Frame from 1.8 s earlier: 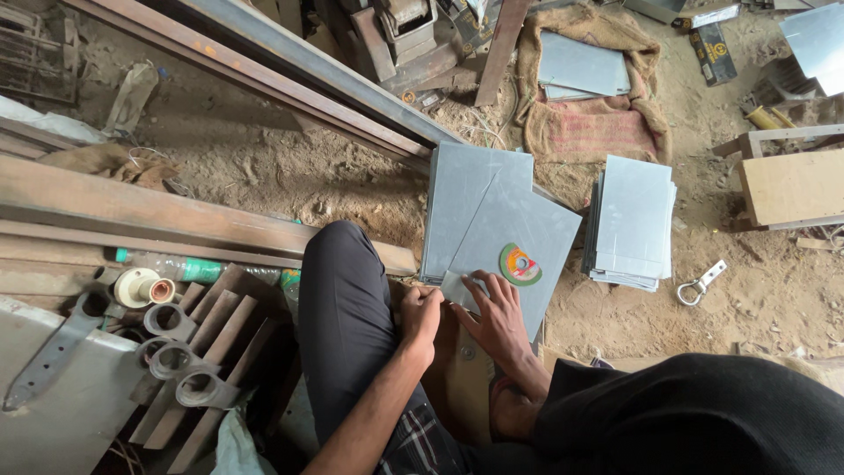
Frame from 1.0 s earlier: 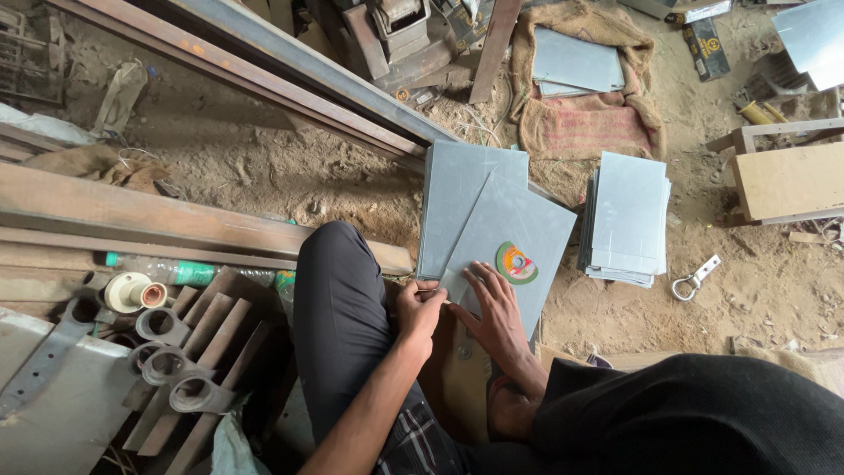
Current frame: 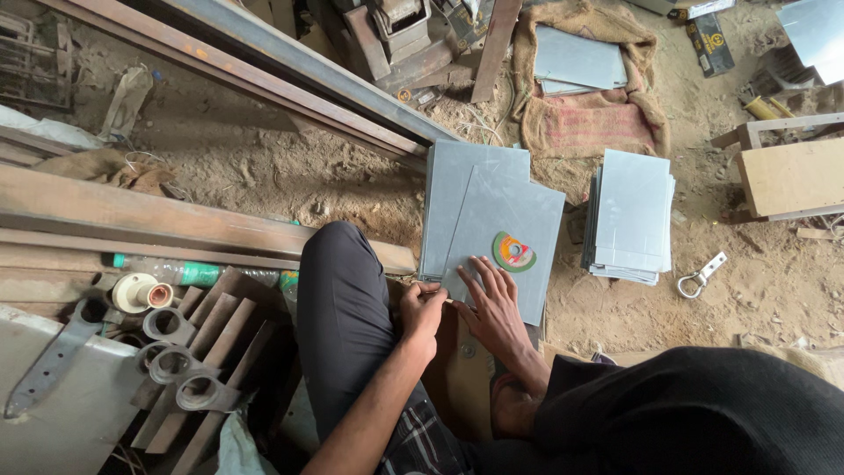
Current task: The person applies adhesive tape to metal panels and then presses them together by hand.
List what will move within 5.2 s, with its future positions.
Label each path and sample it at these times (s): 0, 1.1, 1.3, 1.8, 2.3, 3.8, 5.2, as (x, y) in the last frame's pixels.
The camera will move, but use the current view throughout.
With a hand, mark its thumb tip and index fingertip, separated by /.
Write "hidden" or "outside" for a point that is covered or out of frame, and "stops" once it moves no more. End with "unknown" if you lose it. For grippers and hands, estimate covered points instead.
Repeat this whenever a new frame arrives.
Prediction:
left hand: (444, 292)/(439, 287) (437, 286)/(442, 286) (436, 288)/(440, 290) (438, 284)/(440, 290) (436, 285)/(439, 289) (426, 281)/(439, 283) (432, 295)/(431, 287)

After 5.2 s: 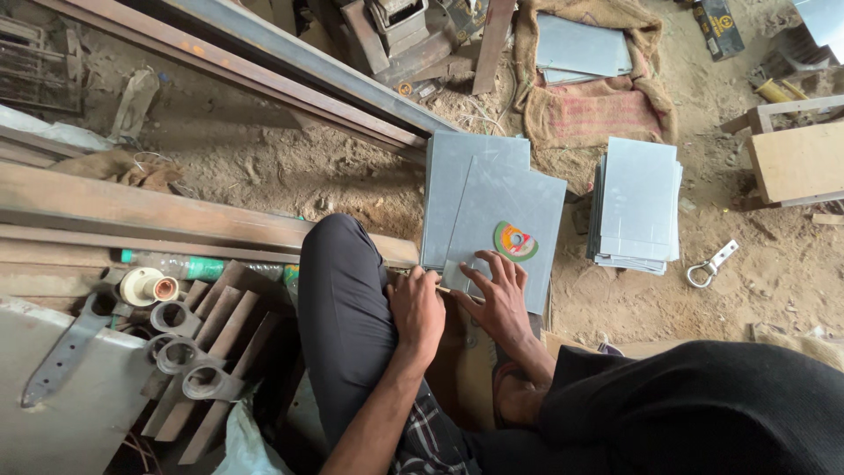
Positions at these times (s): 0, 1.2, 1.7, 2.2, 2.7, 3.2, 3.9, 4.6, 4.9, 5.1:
left hand: (434, 288)/(433, 280) (438, 283)/(438, 283) (440, 284)/(436, 281) (439, 283)/(436, 281) (438, 282)/(434, 281) (420, 280)/(426, 267) (455, 278)/(451, 281) stops
right hand: (456, 295)/(463, 264) (457, 297)/(464, 265) (457, 296)/(464, 266) (456, 296)/(462, 264) (455, 297)/(461, 265) (454, 291)/(460, 261) (459, 298)/(462, 266) (510, 267)/(538, 231) (511, 263)/(525, 237) (509, 261)/(521, 230)

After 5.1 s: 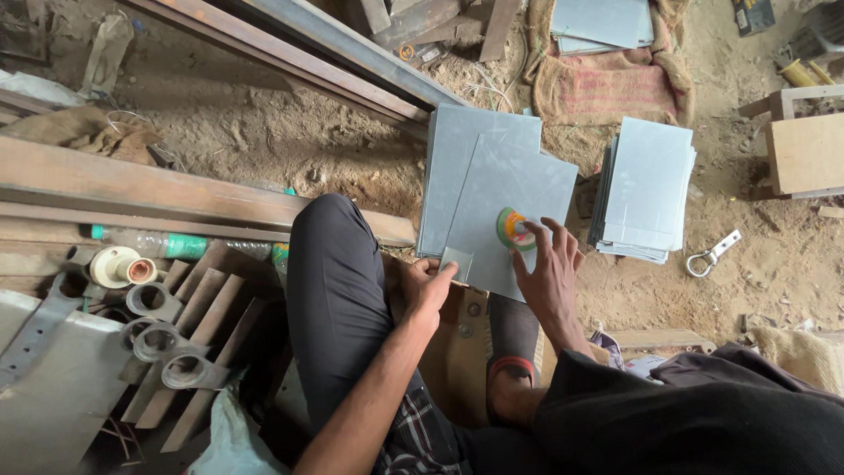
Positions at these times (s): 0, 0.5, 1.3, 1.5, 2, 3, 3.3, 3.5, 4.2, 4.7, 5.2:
broken green and orange cutting disc: (518, 230) (483, 245) (470, 248) (477, 239) (458, 247) (473, 248) (465, 254) (450, 247) (463, 253) (456, 250) (445, 247)
left hand: (455, 265)/(447, 271) (455, 262)/(433, 263) (463, 301)/(463, 265) (462, 304)/(459, 267) (460, 308)/(456, 270) (476, 317)/(467, 273) (472, 319)/(461, 270) (473, 322)/(463, 274) (472, 324)/(461, 268) (475, 322)/(463, 270) (474, 325)/(466, 275)
right hand: (513, 256)/(528, 224) (487, 254)/(487, 245) (478, 258)/(478, 248) (481, 246)/(477, 237) (466, 252)/(465, 244) (482, 253)/(479, 246) (474, 260)/(474, 252) (461, 257)/(459, 248) (471, 259)/(472, 250) (463, 258)/(464, 249) (455, 256)/(455, 254)

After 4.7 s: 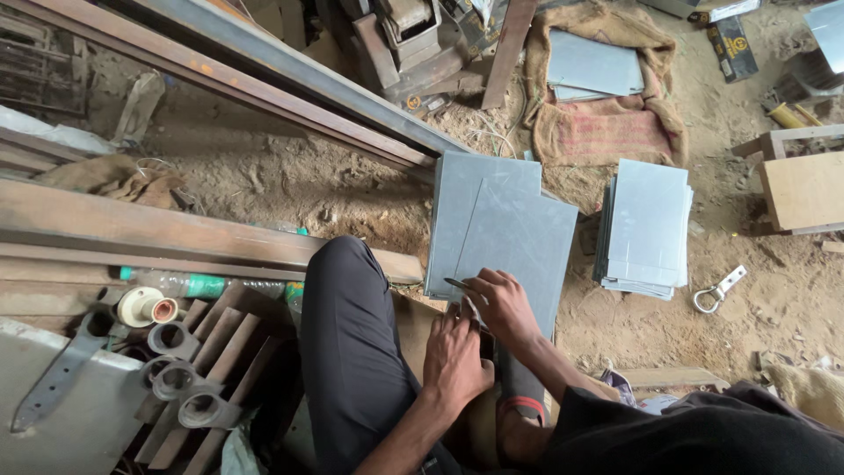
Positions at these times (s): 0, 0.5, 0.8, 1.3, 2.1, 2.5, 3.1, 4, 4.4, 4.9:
broken green and orange cutting disc: (459, 285) (448, 282) (466, 288) (455, 285) (470, 283) (475, 281) (531, 245) (559, 253) (556, 266) (579, 296)
left hand: (479, 356)/(466, 305) (478, 360)/(469, 310) (478, 361)/(467, 306) (482, 362)/(467, 306) (484, 357)/(470, 306) (485, 355)/(473, 304) (466, 317)/(459, 293) (461, 314)/(451, 280) (455, 301)/(452, 294) (445, 311)/(445, 309)
right hand: (466, 293)/(466, 284) (458, 291)/(458, 288) (472, 294)/(472, 288) (465, 297)/(461, 289) (477, 291)/(463, 276) (483, 288)/(470, 275) (530, 253)/(535, 229) (565, 261)/(566, 252) (558, 276)/(558, 277) (580, 304)/(586, 308)

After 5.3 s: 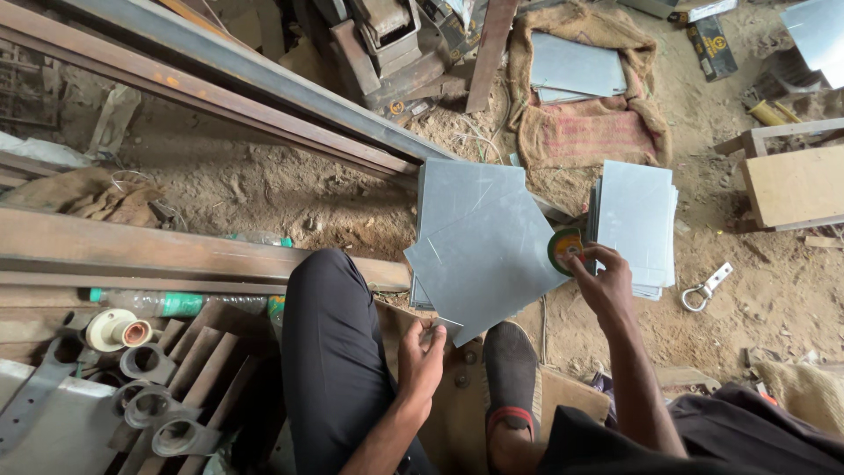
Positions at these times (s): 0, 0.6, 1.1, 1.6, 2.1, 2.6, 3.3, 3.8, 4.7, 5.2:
broken green and orange cutting disc: (567, 251) (569, 272) (550, 278) (552, 281) (557, 280) (516, 287) stops
left hand: (441, 326)/(444, 320) (427, 316)/(431, 315) (438, 323)/(438, 311) (440, 325)/(434, 313) (438, 323)/(428, 312) (444, 321)/(435, 314) (443, 321)/(436, 315) (427, 322)/(437, 328) (429, 321)/(434, 320) (430, 318)/(434, 334)
right hand: (565, 258)/(572, 259) (568, 280)/(575, 282) (553, 289)/(562, 286) (555, 289)/(564, 286) (560, 291)/(566, 290) (502, 306)/(534, 268) (454, 343)/(449, 309) (451, 344)/(448, 309) stops

